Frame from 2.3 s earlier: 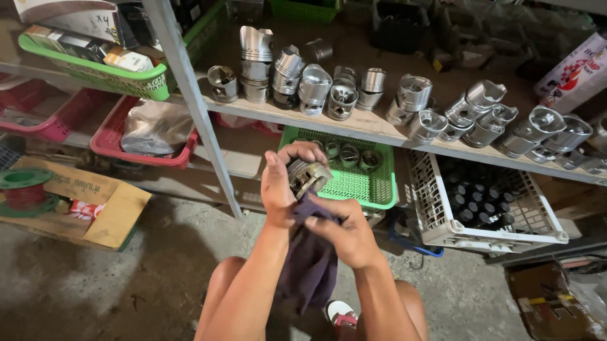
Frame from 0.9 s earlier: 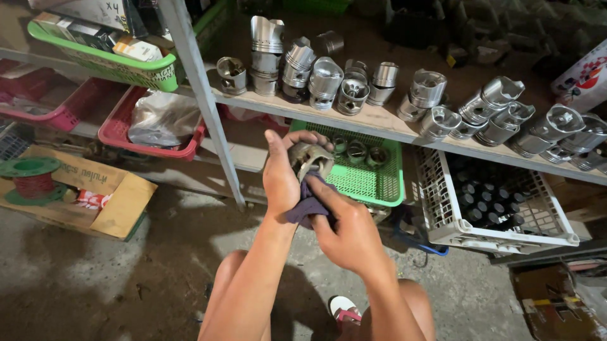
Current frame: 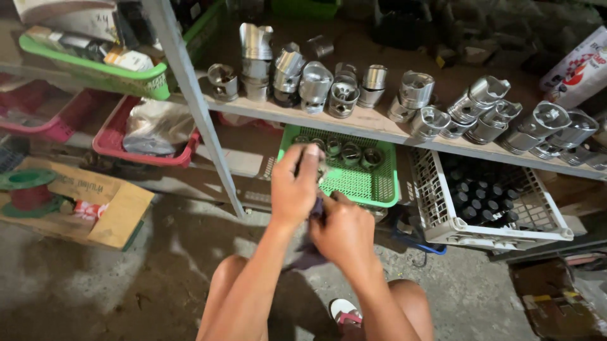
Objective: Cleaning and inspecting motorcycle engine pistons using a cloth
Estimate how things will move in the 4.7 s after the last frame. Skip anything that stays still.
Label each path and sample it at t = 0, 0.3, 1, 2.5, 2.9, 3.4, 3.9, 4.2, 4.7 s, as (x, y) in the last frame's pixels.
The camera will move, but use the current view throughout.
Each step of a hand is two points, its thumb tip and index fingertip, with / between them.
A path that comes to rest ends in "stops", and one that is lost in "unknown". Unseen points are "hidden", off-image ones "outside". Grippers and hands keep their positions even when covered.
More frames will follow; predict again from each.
worn metal piston: (317, 170) (311, 178) (308, 172) (301, 168) (307, 170) (302, 174) (306, 175) (308, 174) (289, 168)
dark purple cloth: (309, 244) (320, 233) (356, 224) (355, 207) (312, 211) (296, 237) (306, 234) (299, 233) (328, 218)
left hand: (313, 150)/(322, 157) (283, 141)/(314, 155) (288, 138)/(313, 143) (264, 130)/(321, 142) (296, 143)/(318, 150) (300, 147)/(306, 140) (301, 155)/(308, 142) (310, 156)/(307, 152) (278, 142)/(288, 140)
right hand: (314, 219)/(319, 198) (306, 223)/(305, 232) (375, 186)/(370, 201) (384, 178)/(366, 194) (317, 223)/(307, 192) (310, 219)/(294, 196) (307, 215)/(293, 206) (310, 213)/(306, 202) (353, 197)/(335, 177)

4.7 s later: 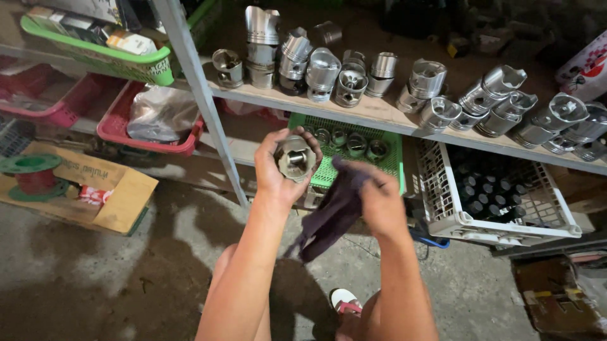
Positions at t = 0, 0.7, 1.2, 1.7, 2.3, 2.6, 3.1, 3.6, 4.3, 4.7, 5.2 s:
worn metal piston: (295, 157) (317, 156) (326, 156) (339, 157) (341, 162) (307, 140) (324, 146) (335, 145) (335, 151) (350, 163) (338, 160)
dark purple cloth: (334, 210) (316, 196) (315, 226) (339, 227) (341, 227) (329, 230) (356, 200) (352, 205) (357, 174) (400, 168) (356, 196)
left hand: (285, 130)/(295, 128) (308, 131)/(318, 130) (319, 137)/(324, 131) (324, 160)/(343, 127) (324, 148)/(341, 122) (267, 123)/(310, 115) (289, 121)/(335, 126) (342, 159)/(333, 119) (368, 180)/(343, 123) (370, 199)/(349, 139) (334, 168)/(349, 130)
right hand: (361, 189)/(342, 168) (321, 206)/(319, 173) (323, 207)/(315, 174) (368, 200)/(355, 175) (357, 198)/(346, 176) (352, 191)/(348, 182) (363, 176)/(351, 182) (405, 168)/(392, 177) (357, 172)/(373, 137) (399, 198)/(426, 135) (355, 179)/(362, 156)

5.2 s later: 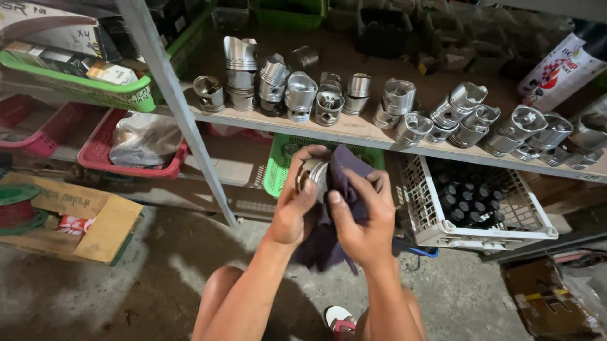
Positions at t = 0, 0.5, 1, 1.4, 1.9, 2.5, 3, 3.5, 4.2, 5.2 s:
worn metal piston: (314, 177) (319, 183) (317, 186) (319, 179) (344, 184) (338, 181) (343, 180) (345, 182) (356, 192) (361, 191)
dark purple cloth: (334, 210) (335, 186) (335, 192) (352, 207) (344, 236) (351, 231) (347, 235) (351, 237) (350, 231) (354, 240)
left hand: (309, 186)/(324, 149) (303, 169)/(327, 165) (308, 167)/(322, 163) (305, 164)/(319, 150) (345, 199)/(343, 164) (323, 170)/(331, 166) (346, 184)/(344, 178) (319, 161)/(342, 195) (354, 186)/(354, 181) (365, 229)/(349, 172)
right hand: (332, 195)/(338, 173) (334, 195)/(330, 177) (337, 196)/(329, 180) (371, 185)/(367, 167) (340, 213)/(354, 171) (339, 209)/(351, 167) (349, 202)/(356, 170) (348, 212)/(353, 168) (354, 214)/(358, 171) (367, 207)/(363, 166)

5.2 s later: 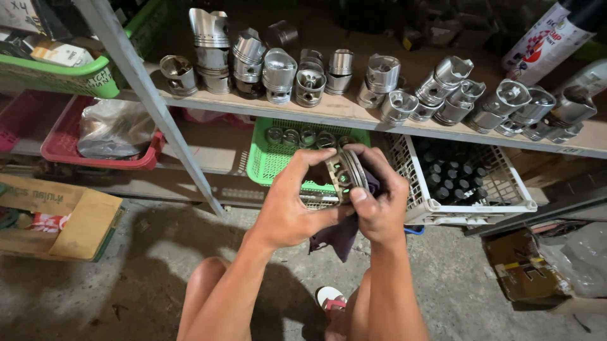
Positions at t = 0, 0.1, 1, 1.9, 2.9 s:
worn metal piston: (346, 175) (341, 172) (299, 161) (292, 164) (270, 155)
dark purple cloth: (340, 227) (338, 226) (314, 223) (300, 199) (297, 206)
left hand: (351, 215)/(333, 155) (344, 211)/(329, 150) (307, 182)/(295, 143) (290, 179)/(280, 143) (276, 198)/(285, 197)
right hand: (352, 191)/(348, 148) (346, 189)/(345, 147) (321, 172)/(325, 162) (299, 167)/(294, 164) (284, 177)/(279, 172)

